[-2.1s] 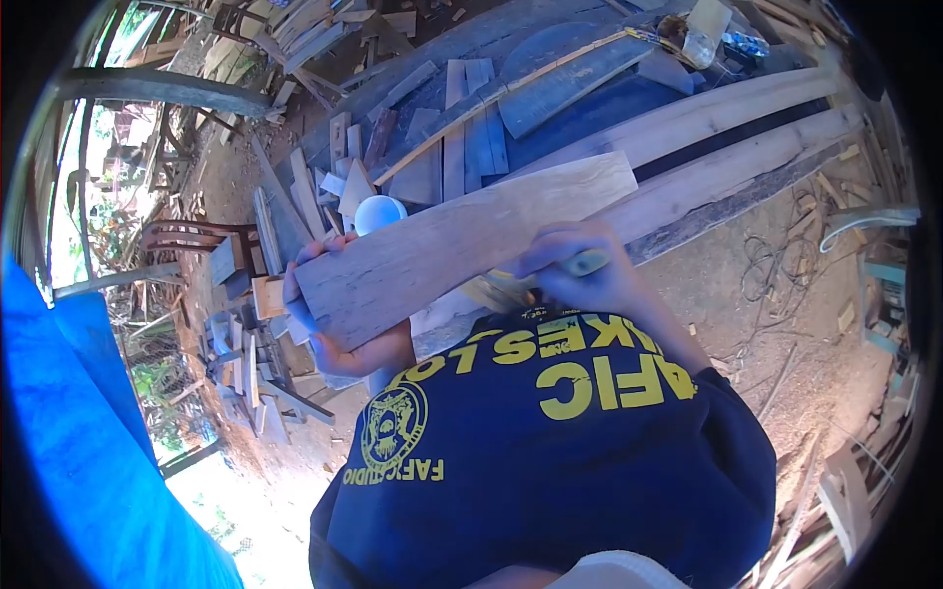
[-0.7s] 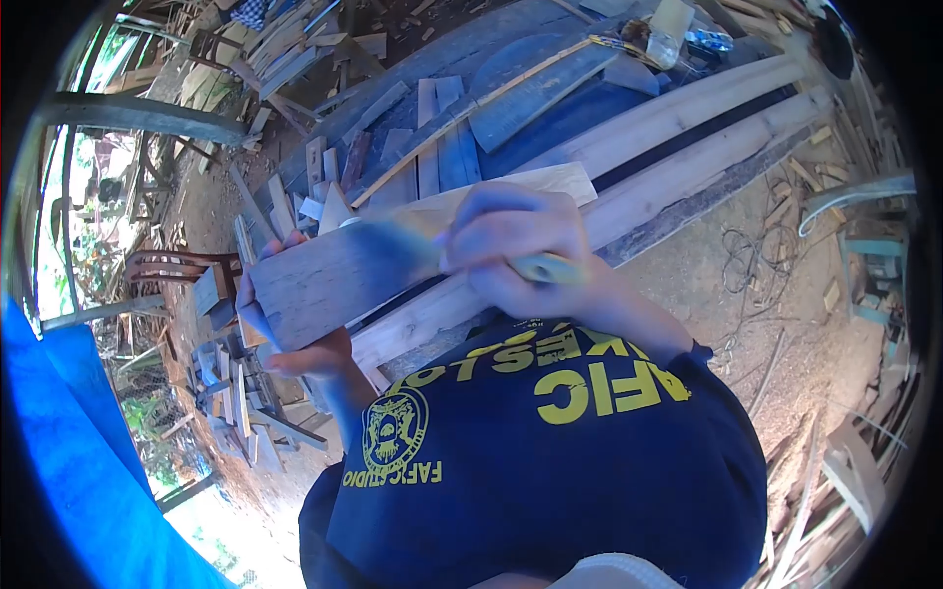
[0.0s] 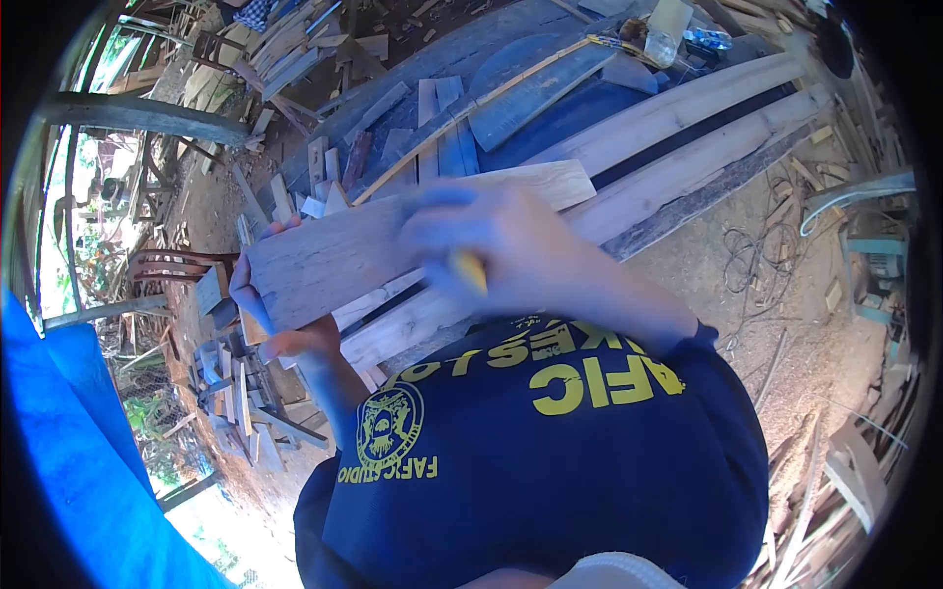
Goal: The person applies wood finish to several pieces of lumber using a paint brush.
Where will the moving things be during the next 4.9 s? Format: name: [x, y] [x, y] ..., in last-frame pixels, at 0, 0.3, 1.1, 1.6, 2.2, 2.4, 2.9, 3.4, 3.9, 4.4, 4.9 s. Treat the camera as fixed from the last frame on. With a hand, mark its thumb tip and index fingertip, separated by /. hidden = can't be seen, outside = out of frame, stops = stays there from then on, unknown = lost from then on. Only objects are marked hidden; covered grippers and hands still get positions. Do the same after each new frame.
short wooden plank with bark side: [398, 241] [408, 245] [411, 246] [405, 252] [396, 270] [413, 254] [421, 292] [419, 285] [399, 290] [372, 302] [363, 296]
paint brush with yellow handle: [449, 247] [492, 184] [354, 210] [577, 173] [504, 199] [618, 169] [414, 255] [506, 213] [539, 177] [544, 183] [408, 278]
left hand: [270, 364]/[245, 249] [281, 373]/[250, 261] [295, 395]/[248, 243] [306, 389]/[251, 255] [371, 396]/[273, 264] [336, 365]/[277, 273] [402, 392]/[276, 293] [441, 358]/[307, 296] [389, 362]/[269, 280] [359, 370]/[238, 292] [347, 355]/[237, 283]
right hand: [447, 242]/[432, 236] [530, 126]/[520, 137] [413, 90]/[393, 121] [573, 143]/[564, 145] [553, 130]/[546, 139] [642, 143]/[636, 146] [480, 163]/[472, 194] [556, 146]/[550, 158] [548, 144]/[539, 143] [565, 128]/[564, 135] [431, 184]/[416, 209]

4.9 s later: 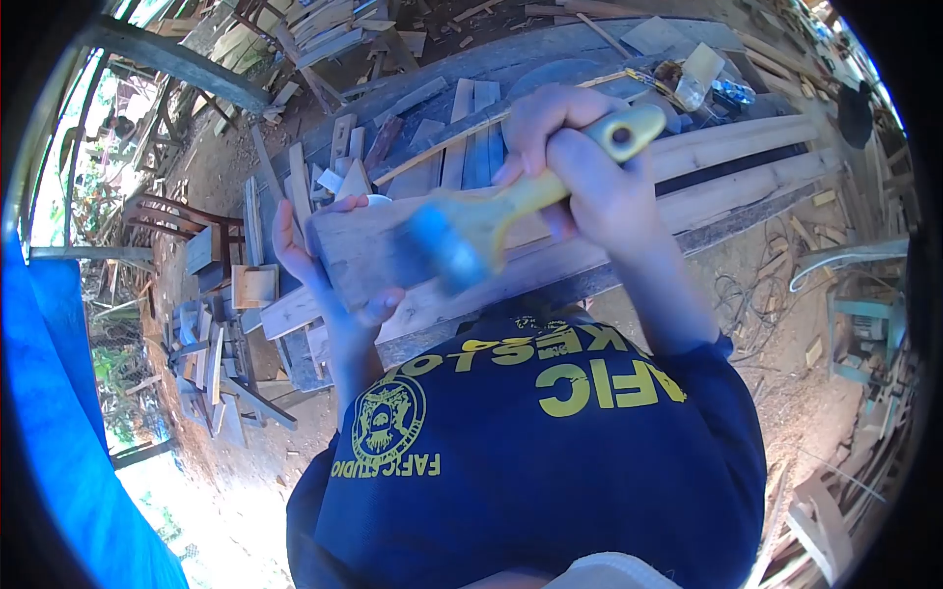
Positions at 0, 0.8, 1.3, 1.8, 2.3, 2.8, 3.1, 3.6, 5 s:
short wooden plank with bark side: [427, 236] [448, 224] [460, 215] [473, 229] [472, 205] [454, 240] [429, 255] [441, 237] [470, 222]
paint brush with yellow handle: [501, 214] [531, 177] [631, 187] [546, 181] [661, 225] [657, 195] [565, 211] [618, 204] [618, 212]
left hand: [406, 288]/[283, 202] [428, 262]/[294, 186] [403, 271]/[287, 196] [417, 311]/[323, 220] [360, 253]/[329, 217] [313, 262]/[312, 217] [277, 268]/[304, 222] [301, 253]/[328, 216] [403, 263]/[370, 215]
right hand: [544, 134]/[527, 151] [585, 130]/[570, 139] [631, 149]/[628, 148] [586, 120]/[580, 128] [698, 218]/[694, 216] [689, 187]/[684, 184] [576, 188]/[569, 185] [632, 183]/[624, 184] [654, 194]/[647, 194]

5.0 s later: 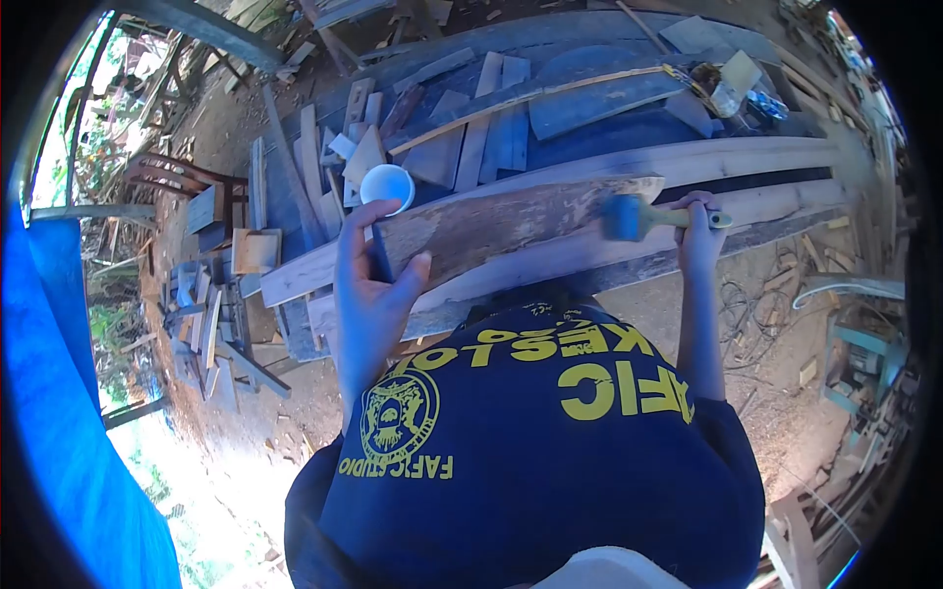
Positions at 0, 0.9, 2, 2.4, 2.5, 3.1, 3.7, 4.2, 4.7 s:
short wooden plank with bark side: [508, 221] [467, 225] [464, 219] [442, 216] [434, 222] [418, 238] [412, 235] [420, 227] [428, 233]
paint brush with yellow handle: [651, 218] [561, 201] [635, 192] [578, 196] [615, 188] [524, 196] [576, 194] [544, 220] [556, 207]
left hand: [428, 259]/[394, 202] [339, 232]/[340, 201] [277, 246]/[294, 211] [274, 257]/[278, 207] [272, 273]/[280, 214] [301, 297]/[292, 227] [343, 256]/[287, 223] [304, 274]/[311, 203] [300, 312]/[334, 198]
right hand: [690, 206]/[684, 205] [596, 176]/[588, 184] [646, 173]/[640, 174] [633, 179]/[624, 179] [654, 177]/[646, 176] [589, 171]/[577, 167] [599, 179]/[590, 180] [598, 184]/[585, 183] [560, 179]/[551, 180]

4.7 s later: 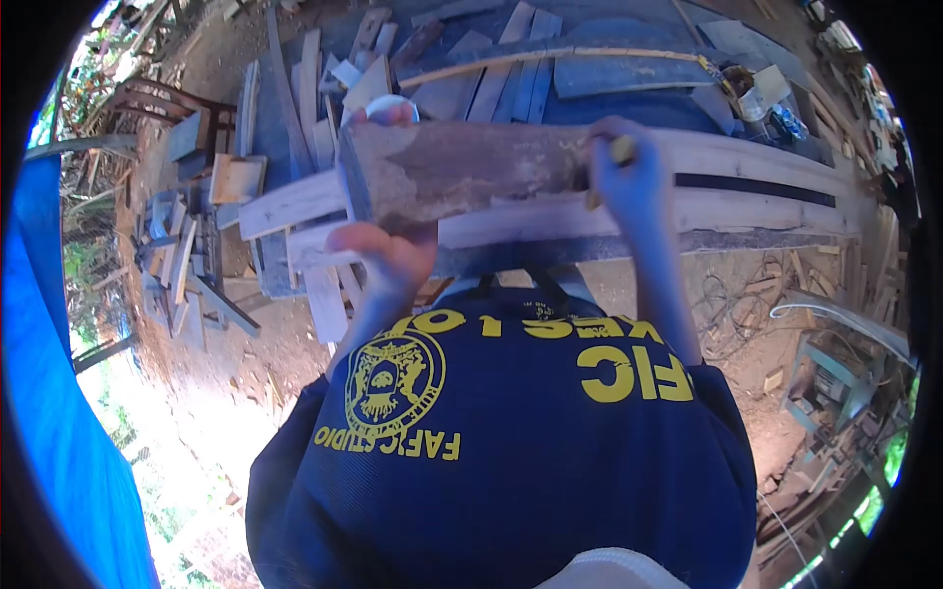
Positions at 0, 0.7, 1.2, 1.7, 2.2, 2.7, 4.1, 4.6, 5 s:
short wooden plank with bark side: [479, 165] [488, 179] [466, 177] [459, 174] [439, 176] [423, 175] [393, 192] [325, 219] [353, 209]
paint brush with yellow handle: [604, 166] [661, 189] [573, 172] [619, 167] [559, 165] [548, 163] [573, 161] [364, 224] [533, 199]
left hand: [304, 245]/[359, 108] [285, 238]/[322, 162] [291, 220]/[319, 157] [307, 210]/[318, 153] [308, 209]/[317, 149] [310, 207]/[309, 154] [288, 223]/[287, 174] [297, 231]/[290, 187] [298, 230]/[295, 189]
right hand: [613, 139]/[603, 138] [690, 179]/[683, 176] [631, 159]/[625, 159] [637, 157]/[630, 154] [625, 147]/[622, 144] [579, 160]/[563, 161] [622, 138]/[613, 138] [413, 183]/[395, 190] [556, 178]/[550, 178]

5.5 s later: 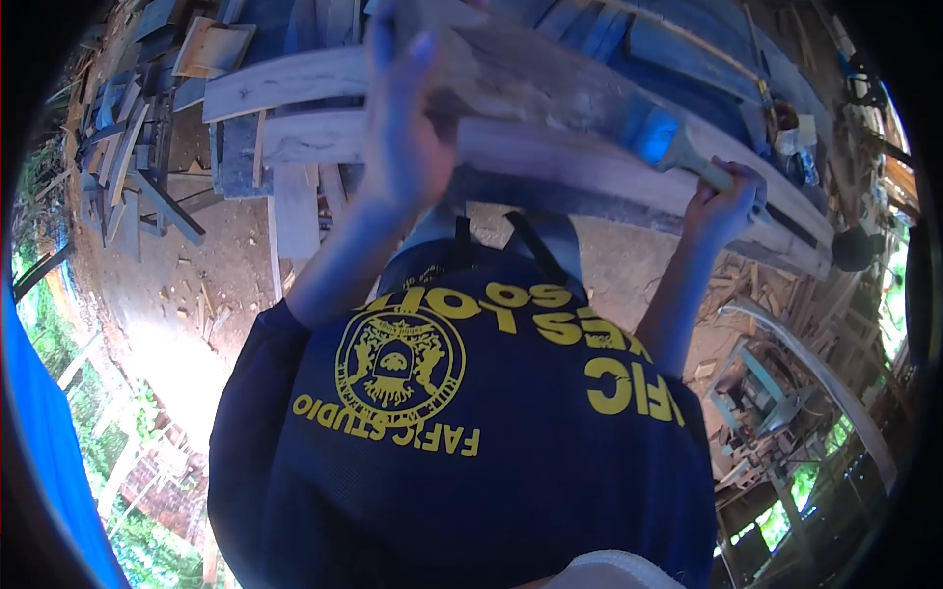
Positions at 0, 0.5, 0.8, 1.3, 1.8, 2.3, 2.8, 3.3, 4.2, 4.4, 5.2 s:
short wooden plank with bark side: [530, 85] [694, 168] [734, 193] [748, 197] [742, 189] [763, 212] [735, 229] [724, 215] [741, 231] [746, 234] [734, 231]
paint brush with yellow handle: [685, 152] [761, 217] [762, 187] [798, 254] [761, 190] [781, 224] [762, 189] [737, 184] [750, 191] [763, 204] [757, 203]
left hand: [404, 49]/[427, 2] [651, 154]/[638, 71] [686, 193]/[678, 119] [712, 200]/[689, 115] [697, 182]/[673, 101] [715, 229]/[687, 137] [669, 247]/[643, 150] [655, 232]/[629, 138] [686, 252]/[647, 143] [698, 264]/[652, 140] [665, 273]/[671, 161]
right hand: [735, 168]/[736, 171] [800, 220]/[803, 223] [794, 193]/[792, 192] [807, 242]/[817, 250] [784, 194]/[781, 192] [807, 223]/[806, 228] [791, 196]/[789, 195] [778, 186]/[776, 187] [782, 197]/[783, 197] [788, 208]/[783, 207] [788, 217]/[786, 215]

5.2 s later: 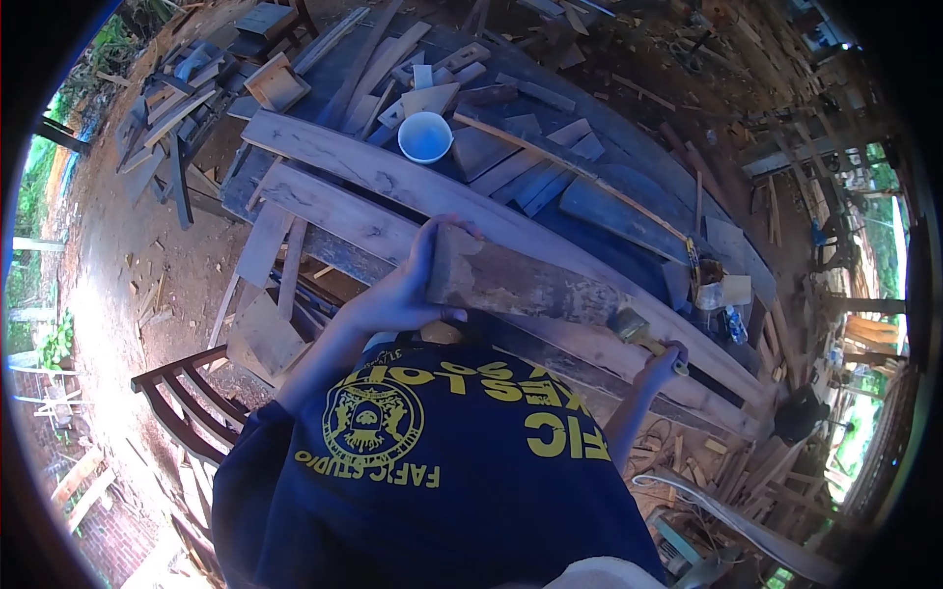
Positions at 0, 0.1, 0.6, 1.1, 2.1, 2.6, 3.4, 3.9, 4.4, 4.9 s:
short wooden plank with bark side: [528, 286] [530, 290] [499, 248] [489, 249] [492, 261] [489, 259] [452, 279] [398, 264] [394, 247] [419, 238]
paint brush with yellow handle: [639, 333] [643, 331] [572, 270] [620, 284] [603, 268] [583, 268] [427, 145] [404, 123] [404, 127] [405, 214]
left hand: [468, 318]/[460, 218] [476, 309]/[458, 222] [438, 245]/[422, 215] [404, 241]/[394, 203] [435, 295]/[408, 211] [429, 296]/[408, 217] [387, 307]/[370, 256] [337, 288]/[331, 247] [334, 267]/[336, 229] [346, 221]/[351, 201]
right hand: [673, 345]/[671, 342] [677, 345]/[675, 342] [617, 285]/[610, 280] [654, 282]/[650, 281] [625, 242]/[628, 239] [630, 261]/[624, 259] [444, 136]/[437, 131] [399, 114]/[398, 114] [398, 116]/[400, 115] [476, 175]/[454, 199]

